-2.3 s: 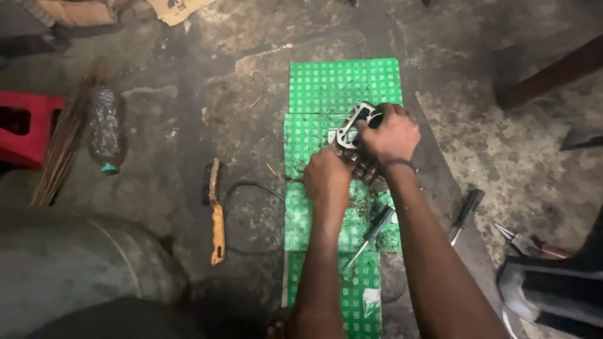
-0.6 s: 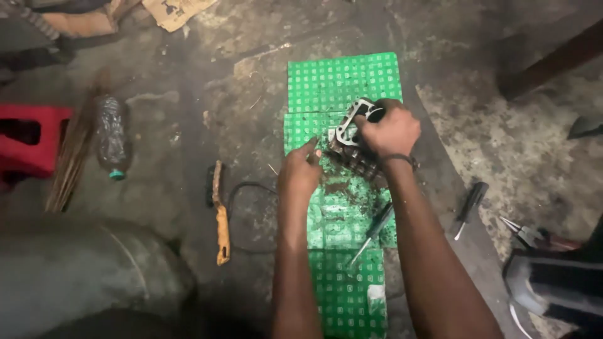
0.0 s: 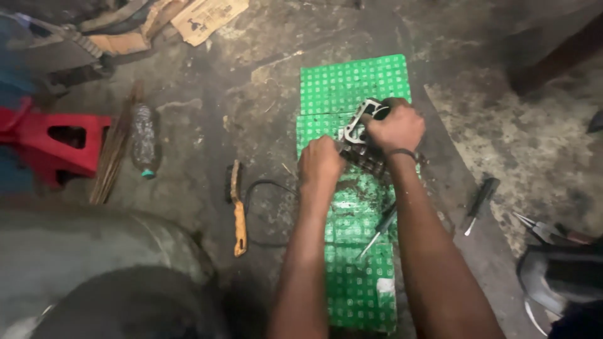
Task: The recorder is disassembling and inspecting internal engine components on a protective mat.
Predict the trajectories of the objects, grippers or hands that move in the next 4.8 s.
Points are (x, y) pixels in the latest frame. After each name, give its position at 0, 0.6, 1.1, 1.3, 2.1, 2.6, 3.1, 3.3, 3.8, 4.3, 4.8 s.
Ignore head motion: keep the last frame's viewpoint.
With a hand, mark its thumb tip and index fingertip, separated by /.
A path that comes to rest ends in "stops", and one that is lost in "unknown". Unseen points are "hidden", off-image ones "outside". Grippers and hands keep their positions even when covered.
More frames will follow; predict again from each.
flat metal scraper blade: hidden hidden hidden hidden (330, 151) (337, 139) (335, 142) (337, 138) (340, 150) (344, 152) (337, 162)
left hand: (334, 153)/(333, 150) (342, 157)/(335, 148) (344, 151)/(340, 148) (342, 149)/(341, 148) (338, 160)/(324, 157) (337, 145)/(331, 147) (343, 148)/(332, 149) (342, 142)/(329, 147) (352, 162)/(344, 163) (340, 164)/(337, 155) (344, 178)/(333, 160)

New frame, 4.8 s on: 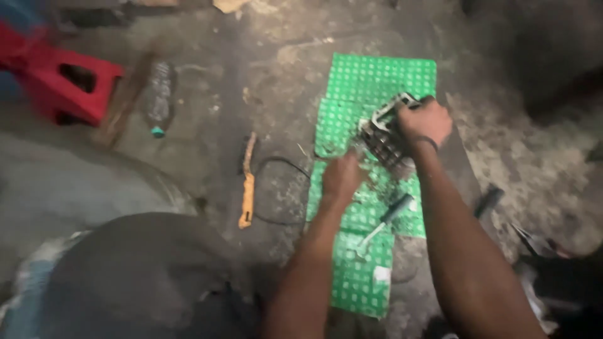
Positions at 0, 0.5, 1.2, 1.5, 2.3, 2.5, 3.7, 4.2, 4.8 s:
flat metal scraper blade: (355, 151) (358, 141) (359, 136) (364, 131) (368, 142) (364, 136) (366, 142) (376, 148) (368, 143)
left hand: (360, 166)/(352, 148) (358, 158)/(352, 139) (355, 150)/(351, 142) (368, 145)/(363, 142) (371, 158)/(367, 159) (366, 158)/(361, 154) (366, 156)/(360, 144) (381, 150)/(374, 156) (376, 157)/(368, 150)

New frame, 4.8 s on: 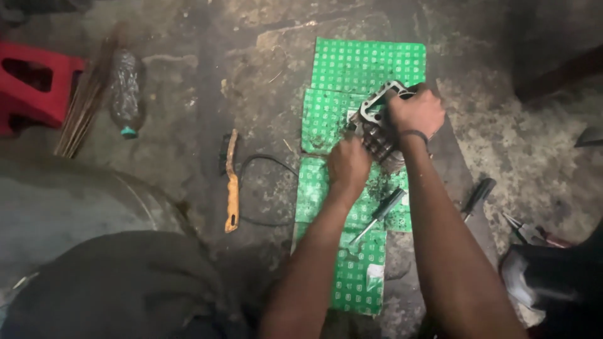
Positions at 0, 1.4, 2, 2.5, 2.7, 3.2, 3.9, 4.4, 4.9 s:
flat metal scraper blade: (354, 135) (370, 145) (355, 142) (363, 144) (363, 143) (356, 126) (356, 131) (381, 158) (362, 144)
left hand: (363, 149)/(355, 141) (375, 143)/(371, 154) (359, 139)/(359, 150) (368, 140)/(367, 156) (364, 139)/(363, 153) (359, 127)/(353, 132) (356, 141)/(351, 137) (382, 161)/(376, 156) (367, 151)/(368, 145)

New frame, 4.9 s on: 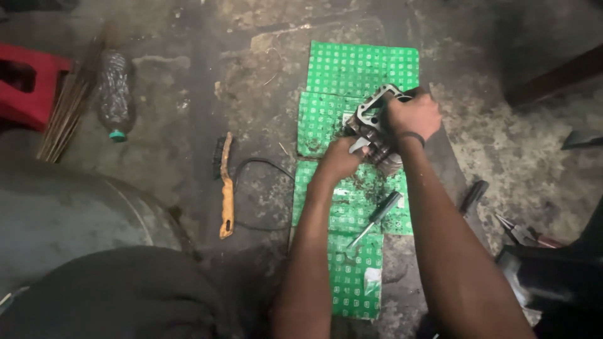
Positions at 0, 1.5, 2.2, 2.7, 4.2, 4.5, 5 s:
flat metal scraper blade: (358, 146) (354, 139) (358, 140) (335, 158) (353, 137) (352, 132) (365, 147)
left hand: (364, 153)/(364, 148) (351, 143)/(349, 139) (361, 138)/(356, 137) (342, 145)/(344, 149) (351, 143)/(348, 138) (362, 147)/(355, 141) (365, 142)/(362, 142)

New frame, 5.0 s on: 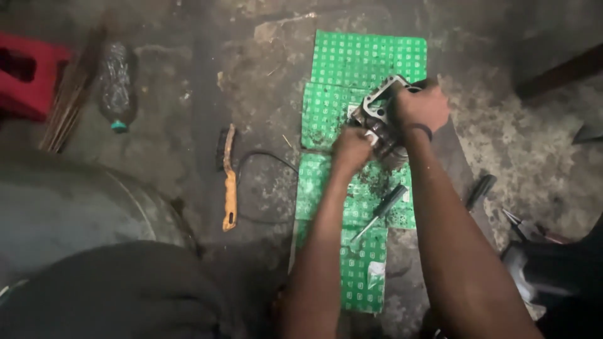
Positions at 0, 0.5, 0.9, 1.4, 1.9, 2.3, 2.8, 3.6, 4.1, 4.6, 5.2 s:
flat metal scraper blade: (369, 139) (363, 135) (370, 128) (365, 128) (364, 127) (360, 127) (366, 131) hidden hidden hidden (353, 123)
left hand: (370, 135)/(367, 135) (365, 137)/(360, 139) (375, 138)/(374, 134) (367, 141)/(364, 141) (375, 138)/(371, 137) (363, 140)/(361, 135) (376, 145)/(377, 148) (385, 137)/(379, 142) (378, 131)/(376, 136) (381, 128)/(379, 133) (353, 128)/(350, 127)
right hand: (396, 85)/(418, 86) (395, 85)/(418, 88) (399, 82)/(419, 86) (400, 77)/(415, 80) (407, 77)/(416, 78) (409, 78)/(417, 82) (408, 79)/(417, 80) (409, 79)/(418, 81) (408, 78)/(417, 82) (409, 78)/(419, 80) (414, 76)/(419, 78)

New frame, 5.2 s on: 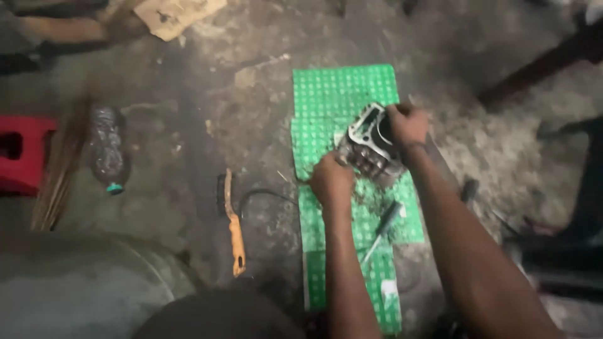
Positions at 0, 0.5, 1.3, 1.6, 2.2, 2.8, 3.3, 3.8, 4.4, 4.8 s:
flat metal scraper blade: (342, 155) (349, 151) (357, 156) (355, 151) (365, 160) (355, 175) (347, 186) (353, 184) (365, 180) (363, 184)
left hand: (343, 160)/(340, 159) (353, 165)/(352, 162) (352, 177)/(350, 161) (350, 163)/(351, 156) (372, 165)/(362, 165) (371, 160)/(366, 166) (350, 162)/(346, 164) (355, 167)/(361, 171) (368, 161)/(373, 167) (366, 163)/(369, 166)
right hand: (390, 106)/(394, 105) (386, 106)/(392, 107) (380, 109)/(385, 108) (381, 108)/(384, 107) (379, 109)/(384, 109) (381, 109)/(386, 109) (382, 110)/(387, 109) (381, 108)/(388, 108) (380, 108)/(387, 108) (379, 110)/(382, 109)

